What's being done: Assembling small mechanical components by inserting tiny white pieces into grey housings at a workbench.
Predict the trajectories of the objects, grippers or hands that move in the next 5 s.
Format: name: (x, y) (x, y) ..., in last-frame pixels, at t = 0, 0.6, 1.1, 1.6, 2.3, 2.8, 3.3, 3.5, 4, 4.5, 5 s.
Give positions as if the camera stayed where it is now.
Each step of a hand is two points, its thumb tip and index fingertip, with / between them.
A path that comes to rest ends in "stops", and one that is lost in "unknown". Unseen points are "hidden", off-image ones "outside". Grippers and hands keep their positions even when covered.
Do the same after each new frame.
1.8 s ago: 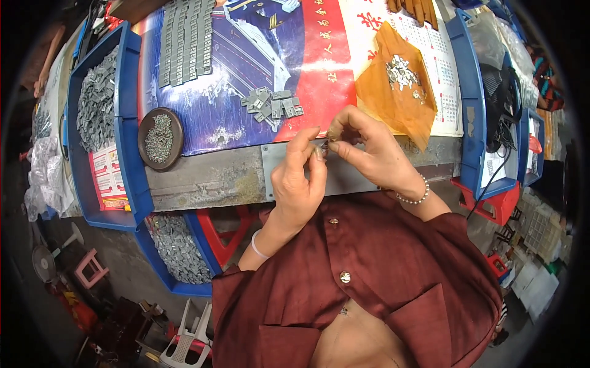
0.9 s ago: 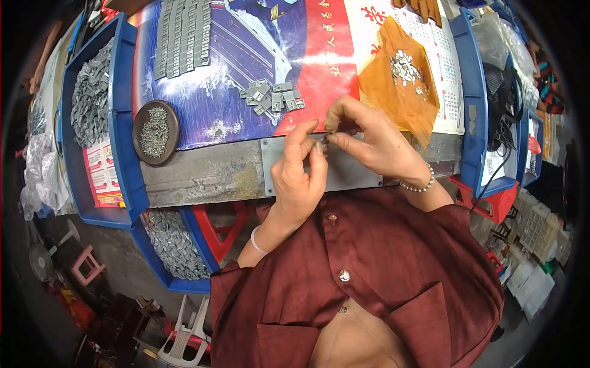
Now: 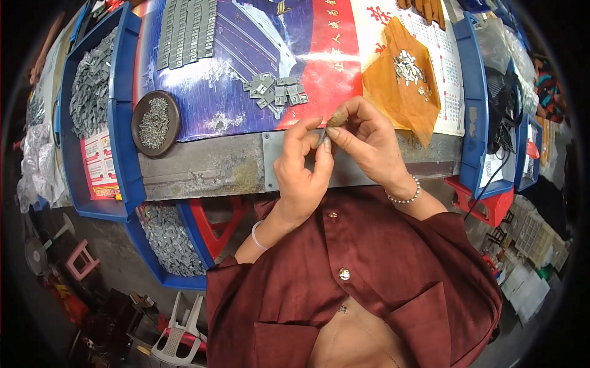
small grey housing: (323, 135) (330, 136) (328, 135) (326, 139) (317, 158) (263, 5) outside outside outside hidden hidden
left hand: (323, 143)/(311, 120) (329, 146)/(319, 120) (327, 143)/(319, 121) (326, 148)/(314, 120) (316, 155)/(306, 121) outside/(319, 356) outside/(305, 356) (248, 363)/(299, 345) (253, 365)/(294, 334) (267, 344)/(288, 307) (281, 192)/(281, 187)
right hand: (331, 130)/(333, 120) (338, 139)/(338, 129) (336, 139)/(338, 131) (336, 138)/(335, 126) (338, 160)/(326, 147) (275, 6)/outside outside outside outside outside (306, 103)/(305, 81)

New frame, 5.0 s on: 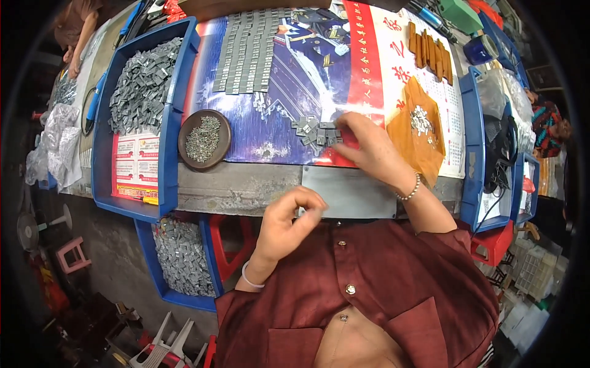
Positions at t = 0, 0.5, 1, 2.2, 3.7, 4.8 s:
small grey housing: (338, 141) (332, 143) (325, 145) (353, 174) (366, 187) (386, 177)
tiny white insert: hidden hidden hidden hidden (419, 138) (399, 161)
left hand: (318, 214)/(318, 210) (318, 187)/(318, 178) (320, 161)/(316, 149) (347, 167)/(345, 167) (365, 180)/(365, 180) (383, 170)/(382, 166)
right hand: (340, 145)/(342, 127) (339, 143)/(338, 136) (336, 144)/(336, 141) (360, 180)/(360, 169) (426, 143)/(429, 139) (397, 168)/(404, 156)

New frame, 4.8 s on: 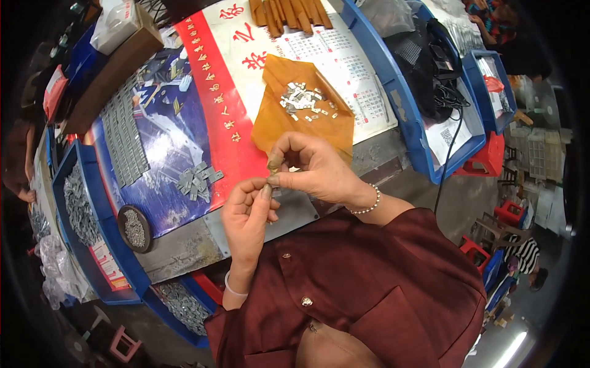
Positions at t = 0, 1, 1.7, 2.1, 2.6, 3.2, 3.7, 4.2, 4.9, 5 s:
small grey housing: (275, 192) (265, 182) (262, 183) (261, 180) (262, 186) (263, 191) (263, 196) (257, 199) (184, 124) (168, 107)
left hand: (265, 189)/(266, 182) (259, 189)/(260, 175) (264, 190)/(261, 178) (265, 188)/(260, 176) (265, 193)/(260, 183) (266, 196)/(262, 189) (266, 197)/(256, 184) (258, 205)/(242, 183) (216, 225)/(195, 208) (220, 226)/(200, 215)
right hand: (274, 182)/(275, 165) (277, 180)/(281, 165) (271, 174)/(280, 165) (269, 176)/(280, 167) (265, 176)/(268, 164) (269, 183)/(268, 171) (271, 190)/(270, 179) (271, 186)/(264, 173) (191, 124)/(185, 115) (175, 106)/(171, 97)

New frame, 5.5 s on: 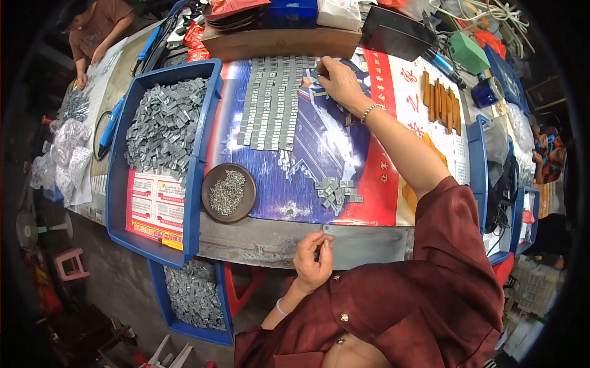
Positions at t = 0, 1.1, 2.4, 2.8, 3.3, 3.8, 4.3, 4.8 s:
small grey housing: (356, 199) (356, 199) (365, 242) (366, 243) (372, 244) (378, 245) (387, 238) (380, 239)
tiny white insert: hidden hidden hidden hidden hidden (420, 206) (395, 225) (385, 225)
left hand: (326, 242)/(318, 231) (325, 237)/(322, 227) (366, 238)/(364, 235) (366, 239)/(363, 236) unknown
right hand: (323, 77)/(323, 70) (365, 195)/(363, 181) (434, 200)/(432, 191) (428, 197)/(427, 188) (429, 197)/(428, 190) (423, 212)/(427, 205) (400, 228)/(403, 222) (389, 227)/(388, 224)

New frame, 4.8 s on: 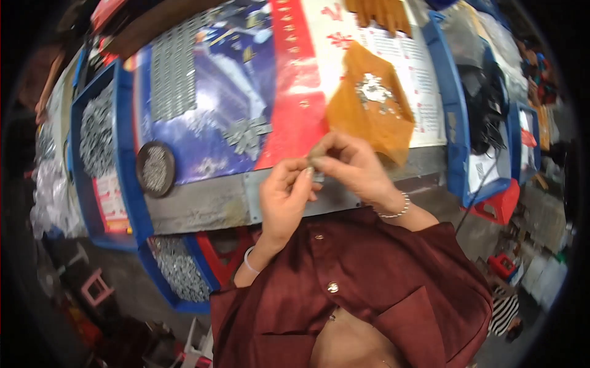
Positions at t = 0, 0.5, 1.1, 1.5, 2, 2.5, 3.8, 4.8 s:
small grey housing: (317, 177) (308, 181) (302, 178) (303, 180) (306, 163) (304, 162) (305, 164) (306, 172)
tiny white insert: (310, 160) (304, 157) (306, 161) (307, 164) (322, 156) (308, 157) (306, 156) hidden
left hand: (307, 171)/(309, 165) (300, 171)/(301, 168) (297, 171)/(295, 166) (297, 174)/(295, 171) (302, 169)/(302, 153) (300, 171)/(300, 154) (305, 171)/(298, 155) (306, 177)/(304, 170)
right hand: (316, 161)/(314, 157) (311, 160)/(309, 153) (316, 170)/(312, 156) (314, 167)/(313, 155) (325, 160)/(330, 149) (314, 160)/(319, 152) (309, 159)/(314, 146) (315, 172)/(314, 158)

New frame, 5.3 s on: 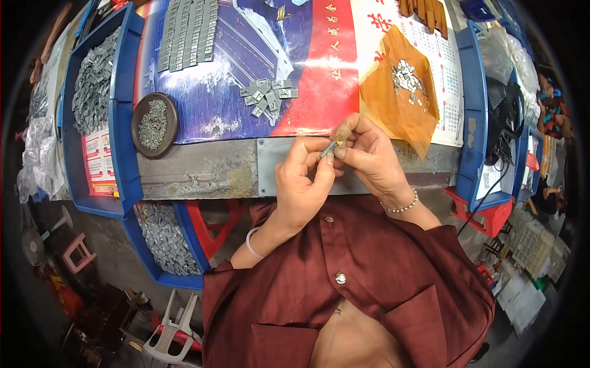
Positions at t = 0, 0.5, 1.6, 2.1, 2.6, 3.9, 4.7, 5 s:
small grey housing: (327, 149) (326, 149) (323, 153) (309, 158) outside hidden hidden hidden
small grey housing: (289, 93) (289, 93) (289, 93) (289, 93) (289, 93) (289, 93) (290, 96) (289, 109)
left hand: (330, 155)/(328, 146) (326, 155)/(327, 147) (319, 156)/(317, 134) (298, 158)/(292, 128) (257, 163)/(242, 151) (255, 155)/(243, 143) (255, 153)/(245, 139) (265, 153)/(258, 132)
right hand: (339, 149)/(340, 135) (337, 149)/(340, 135) (339, 154)/(335, 134) (327, 160)/(313, 140) outside (260, 1)/outside (299, 102)/(291, 86) (303, 121)/(298, 97)

